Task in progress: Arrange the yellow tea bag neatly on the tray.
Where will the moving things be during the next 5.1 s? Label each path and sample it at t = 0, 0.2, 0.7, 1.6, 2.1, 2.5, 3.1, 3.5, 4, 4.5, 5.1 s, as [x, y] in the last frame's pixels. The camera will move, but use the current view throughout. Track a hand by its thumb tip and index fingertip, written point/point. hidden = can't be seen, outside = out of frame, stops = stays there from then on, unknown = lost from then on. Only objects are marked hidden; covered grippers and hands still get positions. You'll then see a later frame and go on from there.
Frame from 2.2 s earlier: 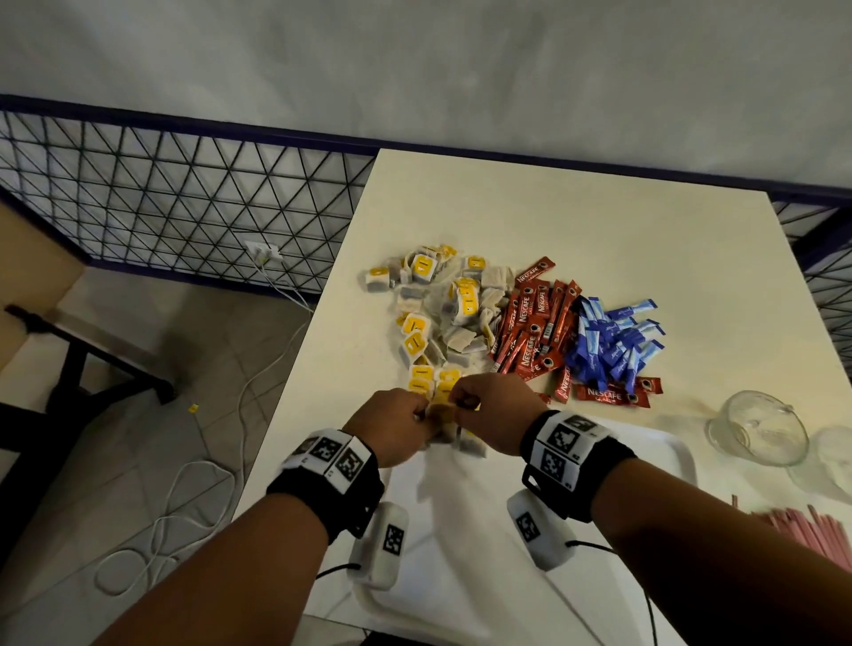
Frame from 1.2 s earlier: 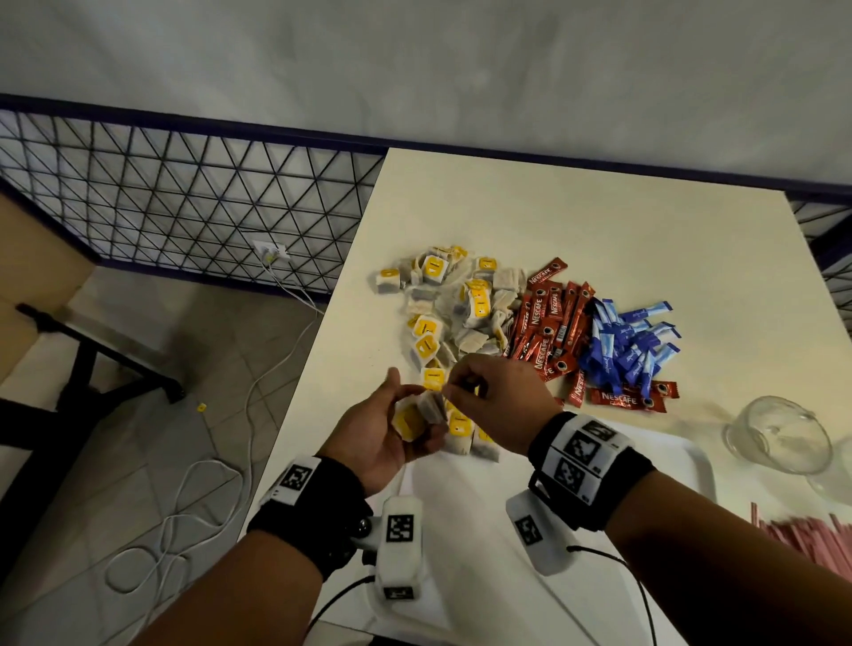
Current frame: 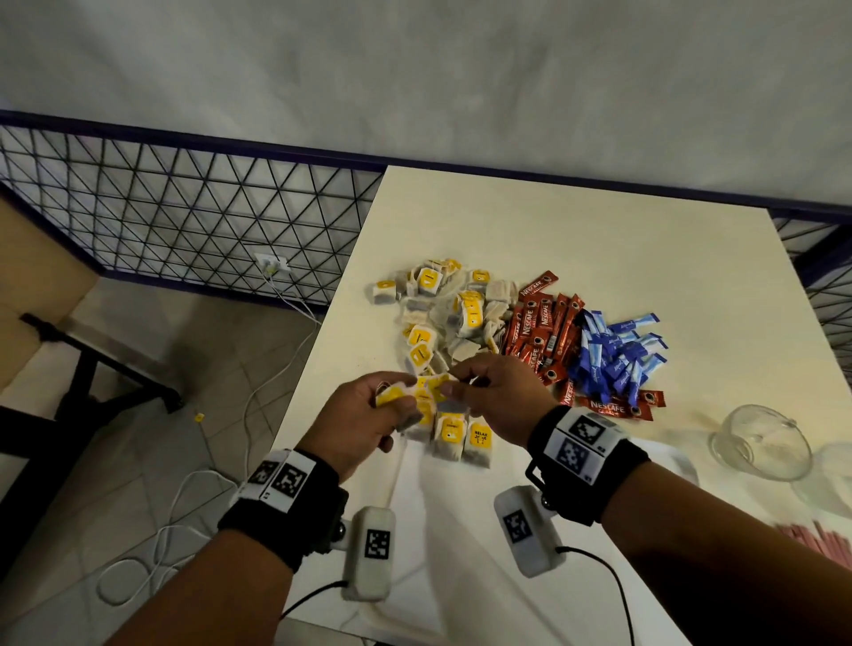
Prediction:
yellow-tagged tea bag: [427, 394] [415, 387] [414, 436] hidden hidden hidden [420, 433] stops
yellow-tagged tea bag: hidden hidden hidden [414, 411] [462, 430] [517, 478] [503, 444] [503, 482] [499, 468] [474, 459] [477, 463]
left hand: [411, 402]/[416, 385] [426, 394]/[421, 408] [415, 443]/[392, 451] [429, 446]/[413, 416] [462, 442]/[453, 452] [504, 493]/[496, 506] [421, 464]/[415, 467] [450, 488]/[440, 487] [455, 483]/[446, 484] [429, 452]/[420, 456] [414, 475]/[433, 433]
right hand: [442, 384]/[445, 389] [425, 387]/[424, 386] [457, 427]/[450, 425] [408, 415]/[410, 406] [461, 415]/[464, 414] [517, 456]/[517, 449] [510, 433]/[513, 438] [509, 468]/[509, 468] [504, 447]/[503, 452] [482, 447]/[477, 441] [445, 442]/[447, 435]

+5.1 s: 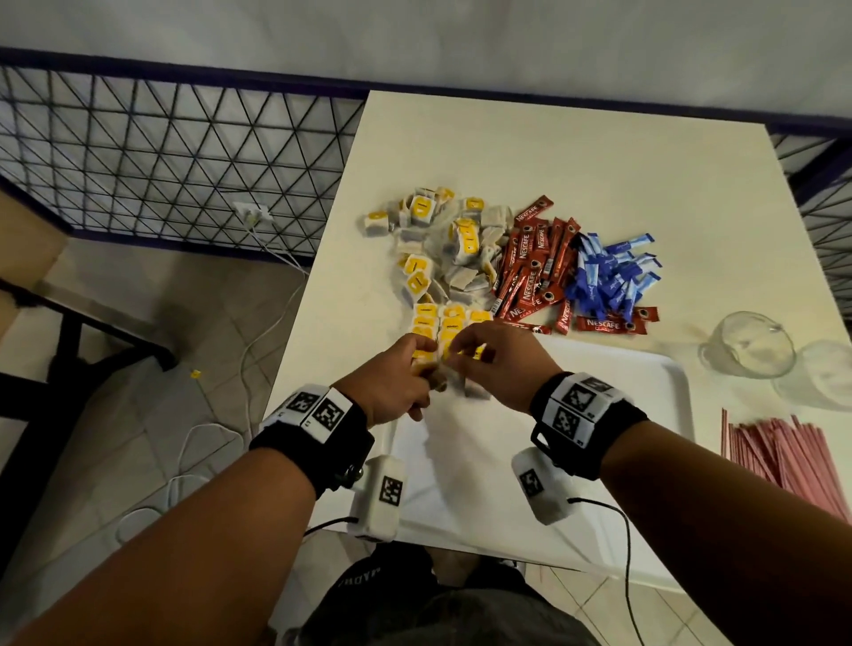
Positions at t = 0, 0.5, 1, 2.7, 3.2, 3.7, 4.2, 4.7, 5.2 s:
yellow-tagged tea bag: [438, 368] [467, 355] [450, 373] stops
handful of tea bags: [421, 208] [421, 208] [421, 208] hidden hidden hidden [480, 340] [476, 328] hidden
yellow-tagged tea bag: hidden hidden hidden hidden hidden hidden hidden [513, 312] [458, 357]
left hand: [420, 390]/[437, 351] [464, 362]/[454, 365] [446, 373]/[426, 389] unknown
right hand: [450, 356]/[451, 350] [465, 337]/[464, 338] [491, 374]/[484, 370] unknown

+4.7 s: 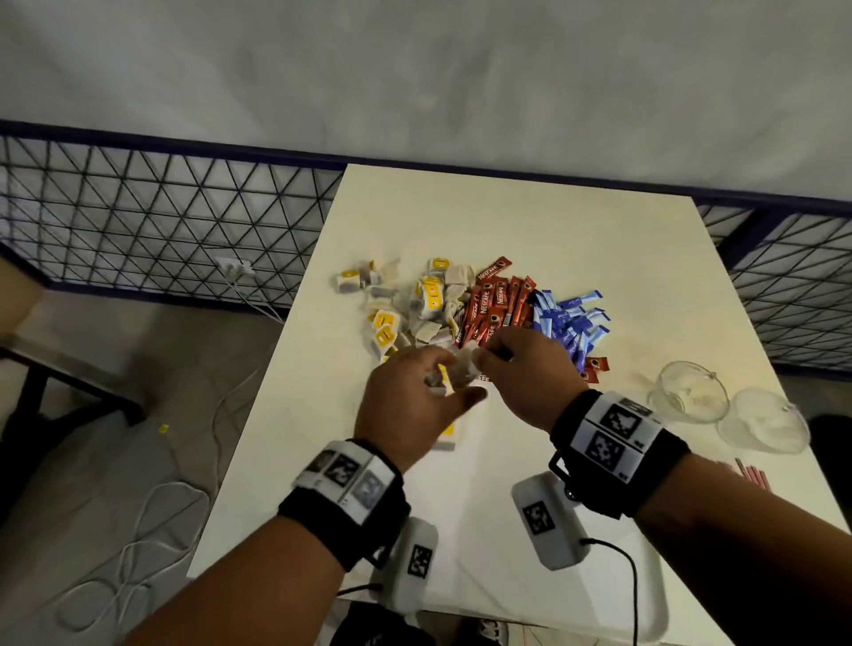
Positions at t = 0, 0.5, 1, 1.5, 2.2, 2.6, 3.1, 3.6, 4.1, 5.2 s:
handful of tea bags: [439, 380] hidden hidden hidden [375, 419] [407, 405] [417, 400] [422, 411] [404, 414] hidden
yellow-tagged tea bag: [463, 365] [416, 407] [385, 425] [383, 420] hidden hidden hidden hidden hidden hidden
yellow-tagged tea bag: hidden hidden hidden hidden hidden hidden hidden hidden [439, 380] [438, 439]
left hand: [480, 385]/[462, 367] [414, 409]/[400, 428] [385, 428]/[375, 436] [388, 421]/[365, 427] [353, 359]/[389, 391] [366, 356]/[417, 376] [378, 351]/[430, 374] [421, 357]/[431, 380] [399, 371]/[402, 391] [394, 433]/[383, 435]
right hand: [475, 349]/[484, 366] [427, 392]/[430, 398] [458, 430]/[459, 431] [444, 435]/[451, 434] [413, 406]/[413, 405] [403, 418]/[412, 399] [425, 410]/[431, 398] [436, 390]/[444, 401] [451, 377]/[458, 389] [446, 440]/[452, 447]

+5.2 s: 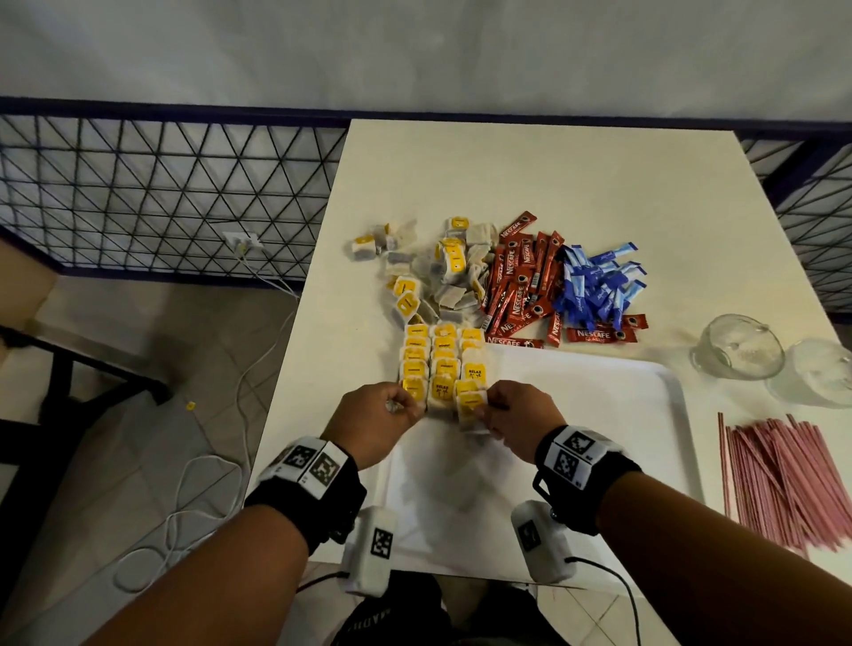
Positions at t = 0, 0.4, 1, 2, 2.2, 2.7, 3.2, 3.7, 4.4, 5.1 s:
yellow-tagged tea bag: hidden hidden hidden [465, 350] [463, 359] [439, 404] [442, 407] [443, 407] hidden hidden
left hand: [425, 404]/[414, 407] [428, 405]/[416, 409] [396, 343]/[429, 368] [468, 356]/[458, 356] [471, 373]/[464, 374] [437, 410]/[427, 432] [436, 401]/[424, 409] [438, 401]/[429, 412] [366, 337]/[421, 360] [458, 387]/[438, 376]
right hand: [479, 408]/[485, 415] [479, 405]/[492, 410] [424, 402]/[429, 386] [465, 323]/[477, 338] [456, 354]/[462, 334] [486, 402]/[476, 393] [484, 419]/[465, 404] [473, 413]/[466, 405] [408, 414]/[413, 396] [449, 346]/[467, 368]

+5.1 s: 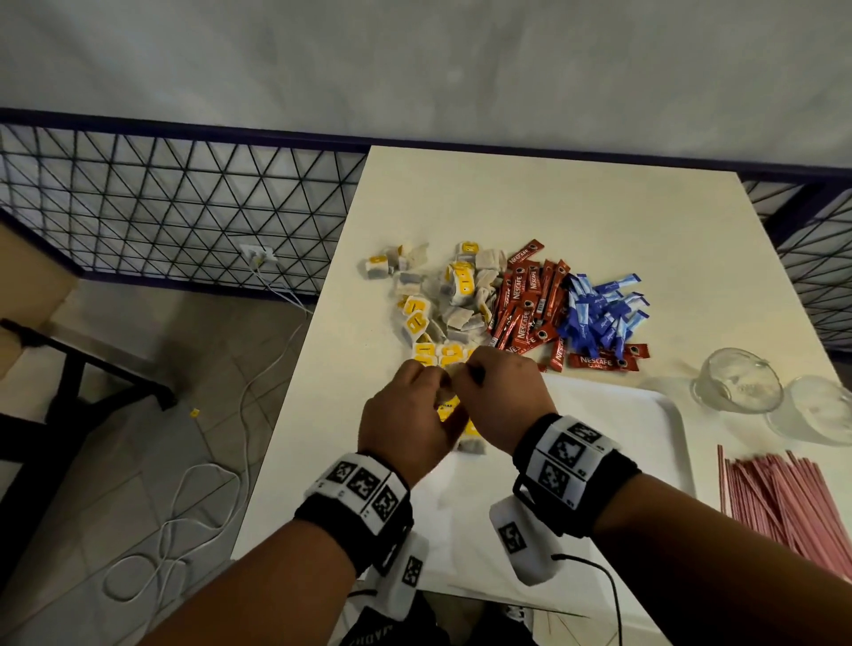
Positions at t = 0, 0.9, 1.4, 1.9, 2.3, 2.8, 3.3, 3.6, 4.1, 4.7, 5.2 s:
yellow-tagged tea bag: [447, 393] [413, 422] stops
yellow-tagged tea bag: hidden hidden hidden [436, 386] [464, 382] [466, 358] [467, 384] [483, 432] [472, 442] stops
yellow-tagged tea bag: hidden hidden hidden hidden hidden hidden hidden [407, 411] [400, 425] [410, 431] [440, 407]
left hand: [463, 406]/[445, 395] [416, 425]/[396, 425] [400, 371]/[399, 409] [375, 344]/[448, 369] [416, 349]/[456, 371] [468, 364]/[458, 359] [466, 395]/[459, 403] [438, 415]/[429, 416] [428, 422]/[421, 427] [416, 382]/[428, 416] [398, 355]/[466, 380]
right hand: [457, 365]/[473, 387] [472, 443]/[468, 434] [466, 426]/[465, 420] [437, 412]/[433, 402] [474, 373]/[471, 381] [472, 369]/[480, 352] [472, 381]/[472, 388] [492, 435]/[493, 436] [484, 446]/[493, 449] [464, 452]/[461, 430] [454, 403]/[442, 381]

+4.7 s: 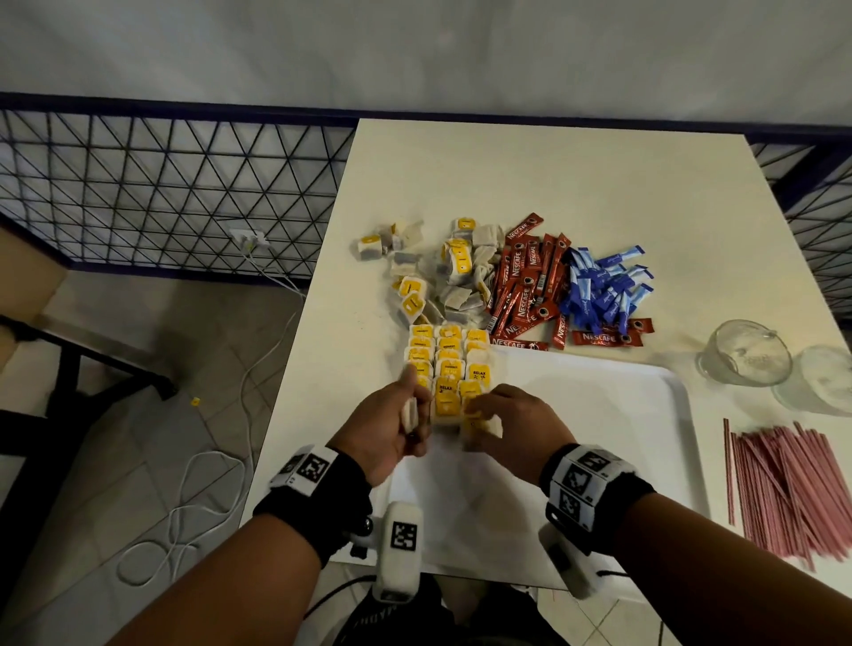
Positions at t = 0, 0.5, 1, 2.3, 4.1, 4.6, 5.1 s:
yellow-tagged tea bag: [410, 414] [440, 390] [440, 377] [446, 420] [437, 439] [437, 439] hidden
left hand: [414, 365]/[427, 400] [393, 338]/[465, 362] [458, 386]/[457, 361] [445, 424]/[443, 399] unknown
right hand: [465, 434]/[462, 413] [453, 386]/[441, 364] [447, 374]/[461, 371] [480, 446]/[476, 441] unknown

